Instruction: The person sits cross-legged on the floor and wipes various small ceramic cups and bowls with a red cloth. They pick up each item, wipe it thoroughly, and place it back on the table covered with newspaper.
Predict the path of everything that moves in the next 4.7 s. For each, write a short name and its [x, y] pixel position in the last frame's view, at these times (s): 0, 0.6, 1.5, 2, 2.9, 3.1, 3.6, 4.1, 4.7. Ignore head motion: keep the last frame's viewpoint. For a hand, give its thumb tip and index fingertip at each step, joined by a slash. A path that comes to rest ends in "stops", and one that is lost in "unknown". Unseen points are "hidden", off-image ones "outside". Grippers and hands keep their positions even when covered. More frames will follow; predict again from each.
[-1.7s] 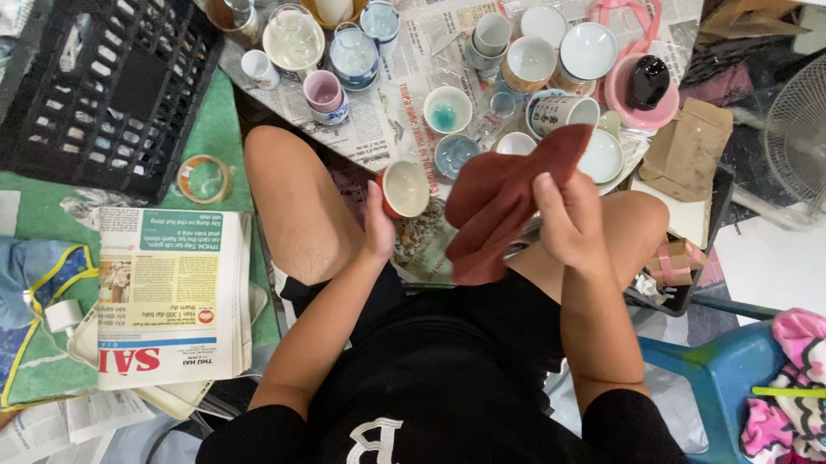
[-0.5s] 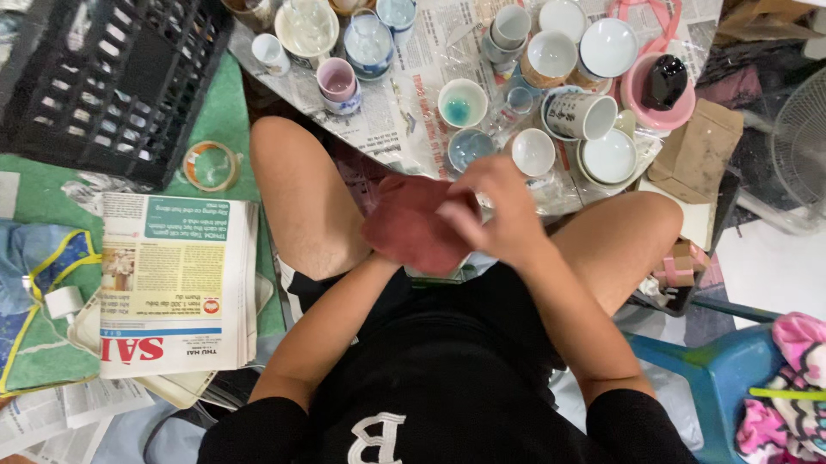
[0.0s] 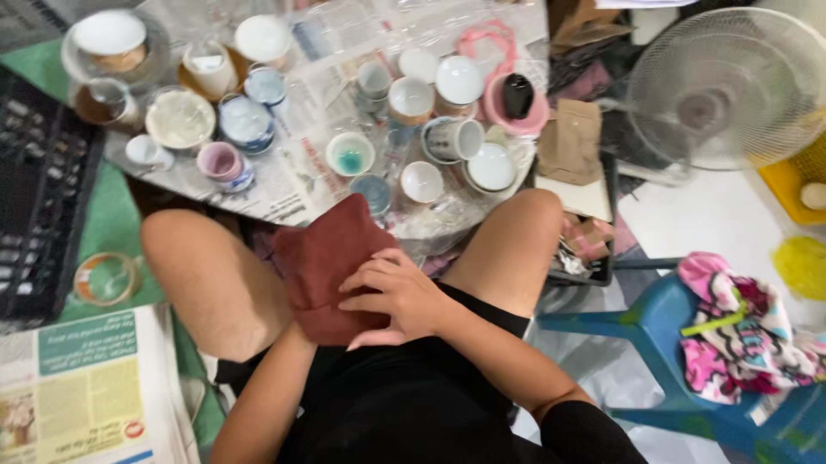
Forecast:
red cloth: [330, 268] [363, 263] [367, 256] [384, 236] [363, 232] [367, 225] [378, 230] [379, 235] [338, 231]
left hand: [324, 240]/[346, 224] [376, 250]/[392, 234] [368, 242]/[372, 232] [386, 245]/[357, 226] [348, 242]/[341, 228] [354, 234]/[343, 222] [359, 245]/[352, 218] [364, 251]/[361, 222] [330, 234]/[329, 219]
right hand: [359, 322]/[347, 293] [402, 236]/[430, 215] [401, 238]/[392, 224] [398, 223]/[404, 213] [374, 250]/[373, 218] [381, 243]/[379, 214] [390, 240]/[386, 230] [383, 240]/[387, 222] [381, 244]/[374, 231]

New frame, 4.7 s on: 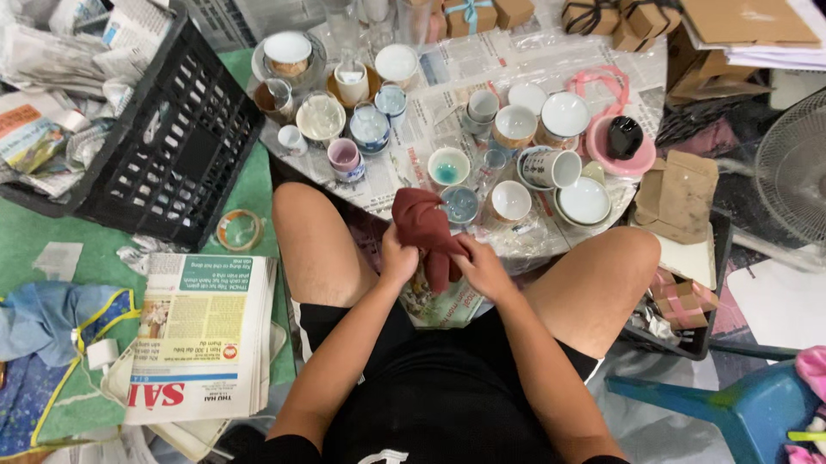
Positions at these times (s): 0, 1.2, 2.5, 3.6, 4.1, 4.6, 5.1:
red cloth: [425, 228] [437, 238] [437, 231] [452, 257] [459, 261] [472, 266] [477, 288]
red cup with cream interior: hidden hidden hidden hidden hidden [436, 264] [310, 199]
left hand: [417, 230]/[419, 217] [434, 247]/[431, 235] [434, 242]/[424, 239] [422, 228]/[428, 223] [432, 250]/[450, 230] [458, 286]/[458, 233] [304, 204]/[305, 180]
right hand: [460, 248]/[457, 234] [459, 241]/[458, 229] [457, 243]/[458, 224] [458, 255]/[460, 231] [463, 263]/[462, 248] [451, 281]/[451, 250] [450, 293]/[451, 250]

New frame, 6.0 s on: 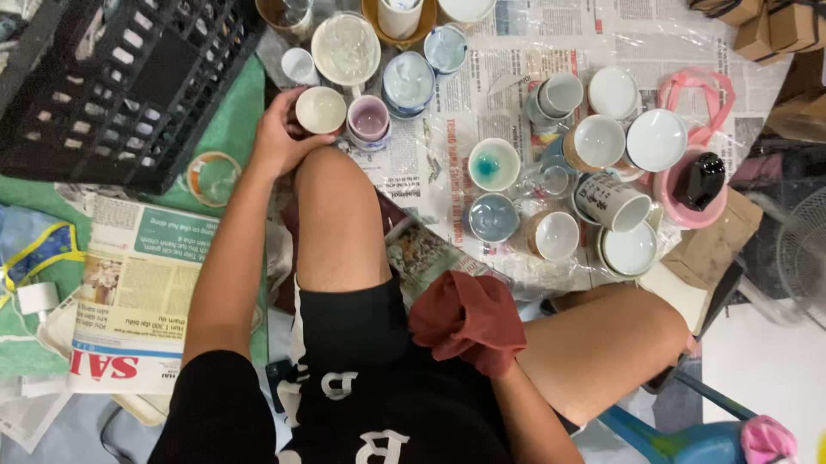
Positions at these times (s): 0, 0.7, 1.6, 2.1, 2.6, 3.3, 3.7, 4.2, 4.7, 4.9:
red cloth: [467, 321] [508, 296] [518, 309] [537, 325] [503, 319] [517, 320] [418, 305] [439, 325] [436, 309] [444, 297]
white bowl with turquoise center: [493, 165] [493, 165] [486, 139] [488, 230] [492, 318] [443, 254] hidden hidden hidden hidden
left hand: [333, 141]/[305, 93] [304, 127]/[283, 89] [471, 130]/[465, 119] [468, 218]/[474, 196] [482, 369]/[511, 328] [411, 242]/[447, 233] [438, 263]/[462, 240] [506, 333]/[525, 308] [462, 329]/[485, 299] [448, 314]/[461, 276]
right hand: [457, 300]/[451, 286] [481, 266]/[495, 239] [497, 293]/[499, 252] [486, 307]/[499, 268] [482, 306]/[500, 271] [472, 326]/[499, 272] [454, 326]/[455, 288] [517, 302]/[526, 294] [456, 305]/[453, 288] [467, 282]/[456, 262]

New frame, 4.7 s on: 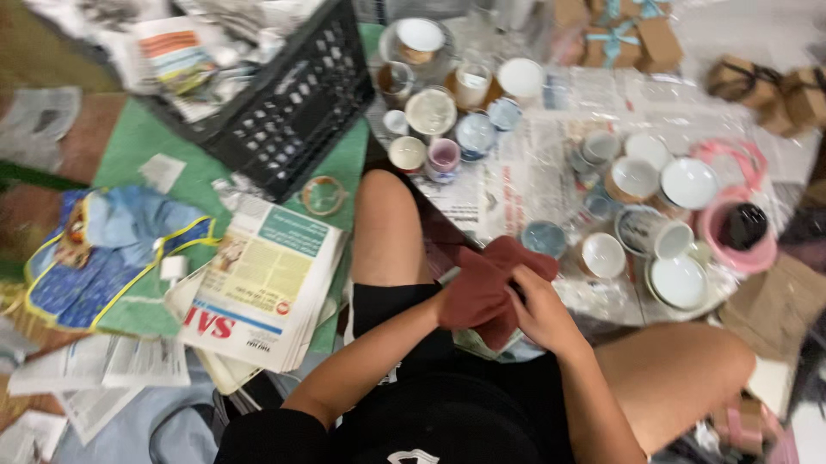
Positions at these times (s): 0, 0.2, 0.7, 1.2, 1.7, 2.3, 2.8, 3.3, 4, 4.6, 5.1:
red cloth: [490, 289] [496, 291] [493, 271] [493, 272] [504, 282] [497, 269] [513, 278] [498, 271] stops
left hand: [513, 302]/[533, 274] [500, 299]/[512, 264] [482, 243]/[518, 241] [488, 247]/[505, 254] [500, 303]/[512, 264] [484, 265]/[496, 271] [502, 298]/[521, 264] [485, 273]/[494, 268] [497, 268]/[513, 254] [488, 279]/[495, 264] [516, 289]/[519, 250]
right hand: [507, 293]/[505, 277] [516, 284]/[507, 269] [512, 288]/[508, 269] [496, 293]/[504, 280] [525, 281]/[521, 273] [500, 297]/[500, 278] [520, 282]/[511, 276] [515, 284]/[509, 271] stops

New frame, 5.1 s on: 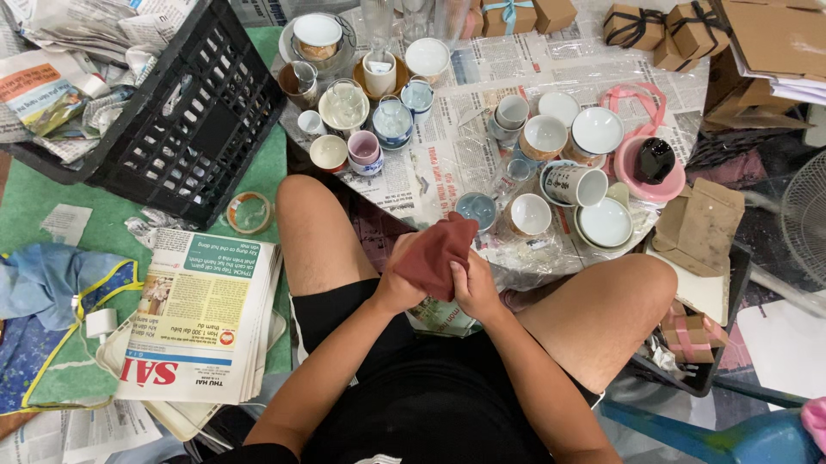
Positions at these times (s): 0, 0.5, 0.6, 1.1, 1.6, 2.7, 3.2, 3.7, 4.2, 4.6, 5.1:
left hand: [451, 270]/[444, 232] [447, 267]/[451, 237] [443, 265]/[452, 240] [443, 264]/[444, 234] [441, 259]/[444, 231] [444, 248]/[457, 230] [447, 262]/[448, 232] [449, 264]/[449, 231] [447, 266]/[451, 236] [448, 291]/[441, 239] [429, 257]/[438, 252]
right hand: [454, 262]/[446, 250] [456, 259]/[449, 246] [450, 263]/[445, 248] [461, 254]/[454, 246] [471, 257]/[464, 242] [457, 258]/[451, 247] [452, 254]/[447, 245] [466, 250]/[457, 247] [456, 259]/[449, 251] [462, 265]/[451, 255] [452, 266]/[445, 261]

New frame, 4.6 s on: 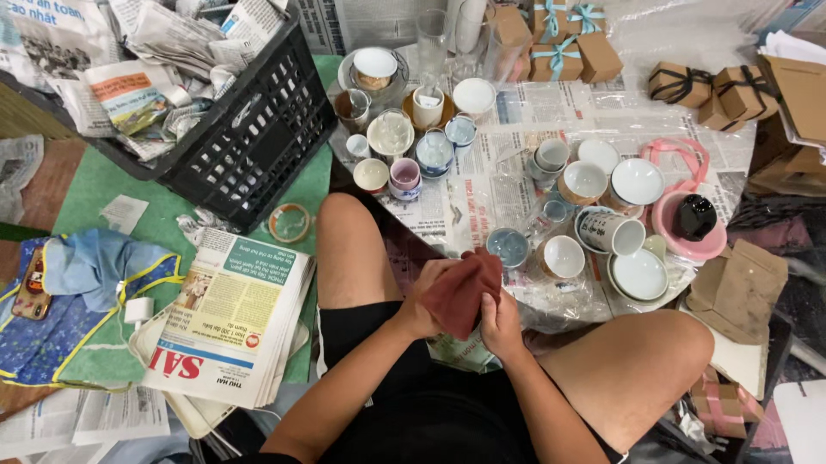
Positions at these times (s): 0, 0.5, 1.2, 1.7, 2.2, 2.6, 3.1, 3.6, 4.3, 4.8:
red cloth: [462, 293] [459, 282] [480, 297] [461, 287] [459, 282] [460, 287] [470, 290] [459, 279] stops
white bowl with turquoise center: hidden hidden [457, 286] hidden hidden hidden hidden hidden hidden [443, 253]
left hand: [472, 319]/[469, 267] [454, 283]/[463, 279] [475, 319]/[467, 267] [445, 285]/[472, 269] [460, 296]/[464, 252] [470, 307]/[467, 253] [467, 303]/[476, 263] [467, 287]/[482, 263] [455, 274]/[480, 264] [421, 257]/[446, 258]
right hand: [487, 295]/[476, 284] [476, 294]/[470, 289] [498, 289]/[484, 289] [481, 293]/[474, 285] [476, 291]/[470, 276] [480, 288]/[472, 277] [488, 289]/[478, 281] [460, 306]/[464, 284] [458, 319]/[472, 268] [474, 311]/[461, 295]

